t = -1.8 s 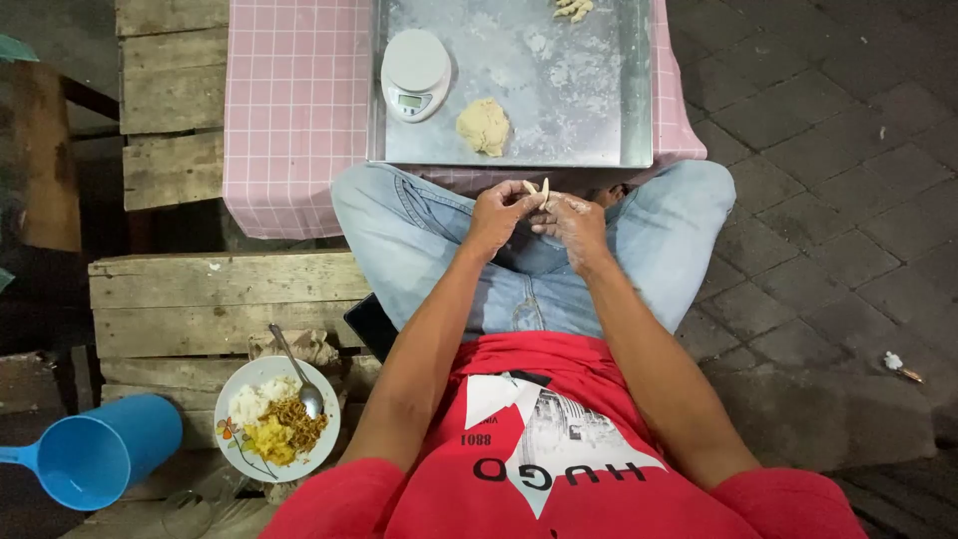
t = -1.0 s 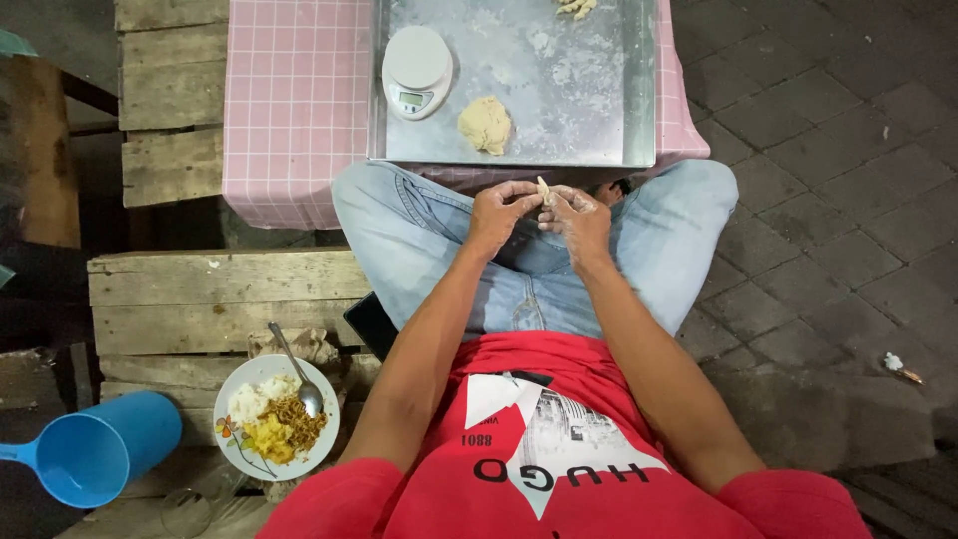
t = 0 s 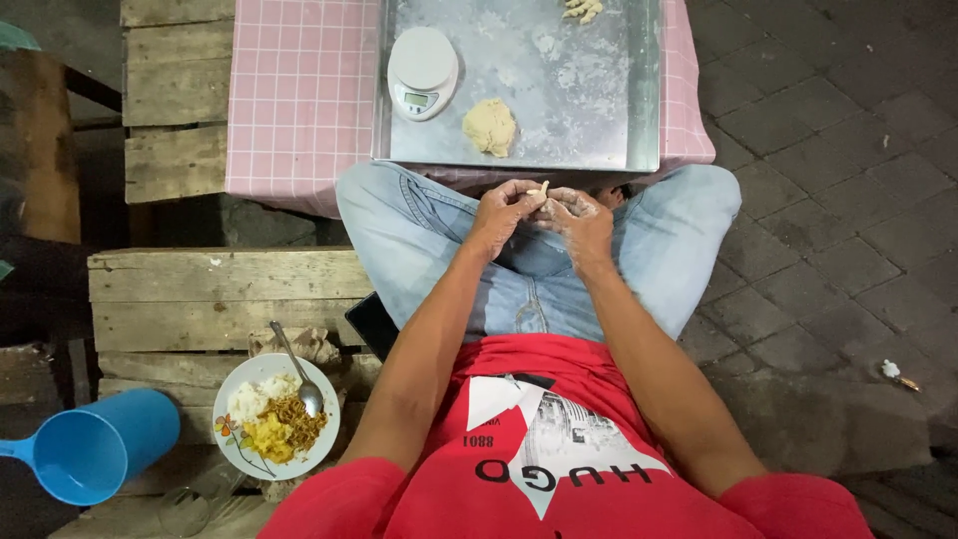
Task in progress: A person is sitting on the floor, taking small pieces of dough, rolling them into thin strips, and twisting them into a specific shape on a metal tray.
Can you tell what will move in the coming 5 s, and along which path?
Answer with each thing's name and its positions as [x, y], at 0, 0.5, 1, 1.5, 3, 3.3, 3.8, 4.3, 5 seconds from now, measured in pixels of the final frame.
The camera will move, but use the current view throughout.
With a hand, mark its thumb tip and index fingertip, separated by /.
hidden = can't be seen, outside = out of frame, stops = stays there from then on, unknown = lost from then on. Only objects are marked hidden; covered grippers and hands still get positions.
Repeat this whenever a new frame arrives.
left hand: [547, 197]/[542, 187] [547, 196]/[542, 186] [539, 194]/[539, 186] [540, 195]/[537, 178] [536, 193]/[532, 182] [535, 194]/[532, 183] [532, 196]/[527, 179] [532, 195]/[531, 186] [519, 179]/[531, 187]

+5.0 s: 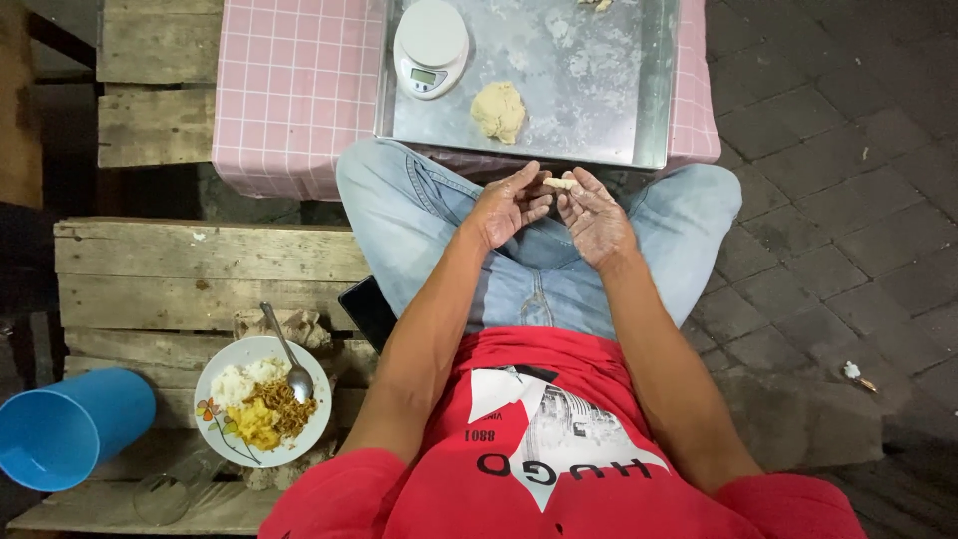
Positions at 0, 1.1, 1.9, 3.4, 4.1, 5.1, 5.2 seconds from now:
small twisted dough strip: [560, 183] [595, 61] [593, 13] stops
small piece of dough: hidden hidden hidden hidden [524, 130] [439, 54] [439, 54]
left hand: [534, 165]/[544, 174] [488, 88]/[490, 78] [493, 92]/[496, 85] [490, 156]/[497, 110] [519, 132]/[522, 117] [427, 64]/[416, 47] [440, 58]/[427, 45]
right hand: [576, 191]/[578, 168] [616, 59]/[615, 46] [605, 32]/[618, 10] [503, 137]/[519, 128] [528, 142]/[533, 118] [532, 132]/[524, 120] [530, 136]/[524, 123]

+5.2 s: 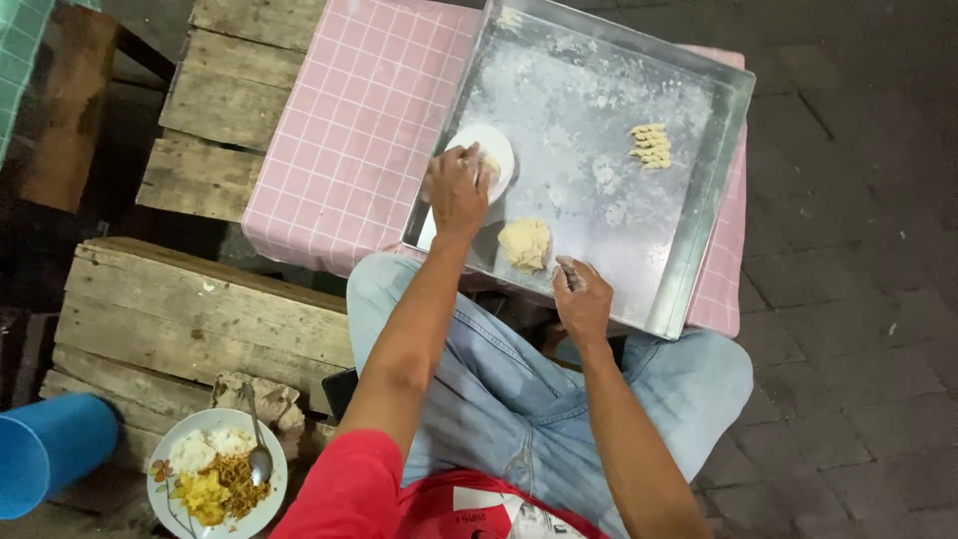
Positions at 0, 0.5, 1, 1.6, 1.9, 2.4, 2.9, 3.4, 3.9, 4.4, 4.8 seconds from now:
small piece of dough: [488, 162] [562, 261] [558, 263] [560, 264] [584, 258] [563, 258] [554, 265] [556, 272] [551, 267] [553, 267] hidden
left hand: [488, 166]/[478, 148] [555, 262]/[560, 254] [551, 258]/[548, 255] [545, 261]/[545, 257] [544, 257]/[542, 253] [553, 255]/[543, 253] [548, 268]/[548, 251] [552, 277]/[551, 258] [545, 266]/[544, 261] [551, 262]/[546, 262] [538, 338]/[541, 292]
right hand: [561, 270]/[558, 255] [561, 264]/[570, 250] [564, 270]/[570, 252] [557, 270]/[569, 259] [584, 256]/[592, 253] [559, 261]/[569, 253] [561, 264]/[565, 260] [560, 270]/[564, 269] [556, 274]/[564, 260] [539, 272]/[555, 258] [554, 304]/[573, 252]

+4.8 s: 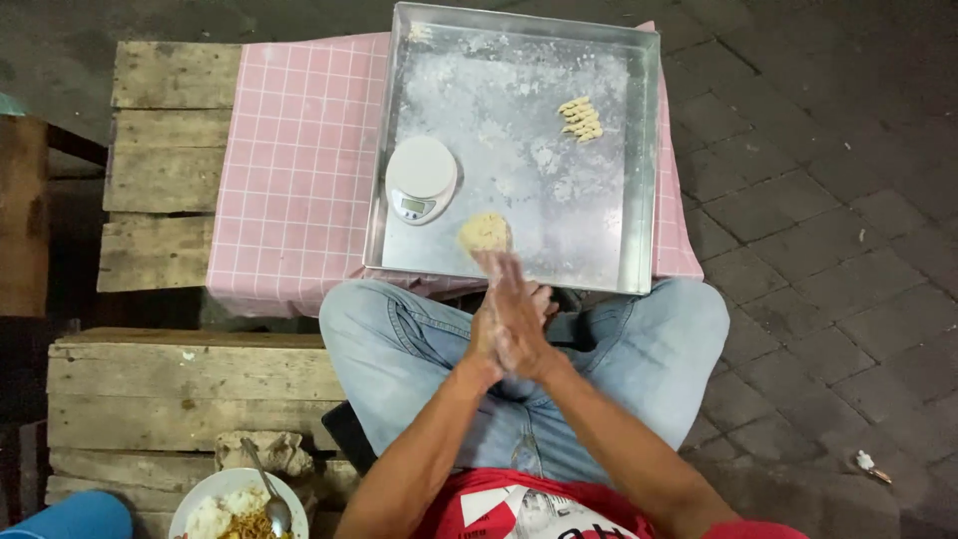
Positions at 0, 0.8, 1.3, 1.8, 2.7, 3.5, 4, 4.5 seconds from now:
small piece of dough: hidden hidden hidden [500, 288] [520, 283] [507, 277] [510, 285] [510, 287]
left hand: [510, 325]/[500, 280] [491, 296]/[523, 264] [518, 307]/[522, 290] [480, 274]/[507, 253] [511, 279]/[515, 273] [511, 281]/[500, 275] [507, 283]/[505, 280] [499, 280]/[497, 283]
right hand: [516, 289]/[520, 236] [496, 358]/[480, 290] [518, 271]/[535, 224] [494, 297]/[496, 276] [528, 283]/[526, 269] [519, 280]/[515, 271] [519, 281]/[518, 282] [520, 289]/[519, 280]

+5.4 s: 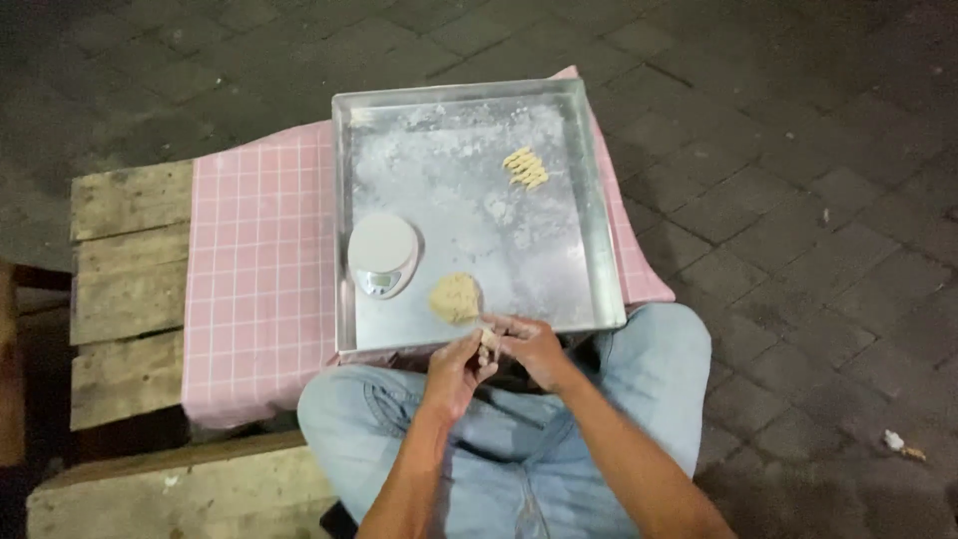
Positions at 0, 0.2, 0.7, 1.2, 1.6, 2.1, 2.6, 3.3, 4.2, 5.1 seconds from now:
left hand: [475, 335]/[482, 341] [484, 337]/[487, 339] [455, 352]/[454, 311] [492, 345]/[511, 332] [466, 266]/[461, 253] [498, 223]/[463, 200] [481, 170]/[436, 149] [505, 217]/[460, 194] [524, 242]/[469, 219] [493, 186]/[437, 168]
right hand: [487, 341]/[484, 323] [486, 344]/[493, 335] [453, 370]/[440, 314] [503, 316]/[505, 266] [575, 246]/[617, 226] [576, 245]/[615, 222] [574, 243]/[610, 216] [577, 247]/[605, 225] [565, 246]/[597, 229] [567, 246]/[595, 223]

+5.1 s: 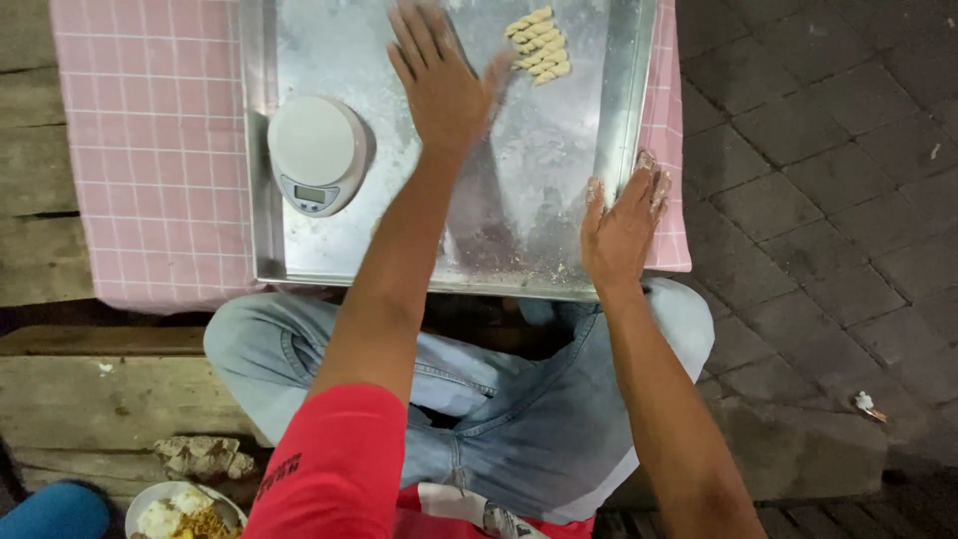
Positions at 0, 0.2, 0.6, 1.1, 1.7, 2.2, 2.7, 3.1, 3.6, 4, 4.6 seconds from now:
small piece of dough: hidden hidden hidden hidden hidden [454, 115] [478, 120] [468, 119] [464, 131] [461, 135] [462, 148]
left hand: [513, 58]/[433, 11] [546, 165]/[462, 112] [521, 104]/[468, 52] [489, 49]/[434, 9] [518, 109]/[472, 55] [468, 45]/[449, 2] [481, 144]/[463, 91] [463, 149]/[455, 96] [458, 181]/[437, 121] [449, 182]/[446, 133] [449, 208]/[433, 151]
right hand: [593, 186]/[642, 159] [594, 188]/[641, 161] [598, 191]/[642, 163] [593, 195]/[640, 168] [595, 193]/[641, 166] [598, 194]/[640, 169] [536, 200]/[570, 150] [457, 149]/[481, 101] [466, 179]/[485, 129] [448, 182]/[469, 137] [474, 201]/[485, 154]

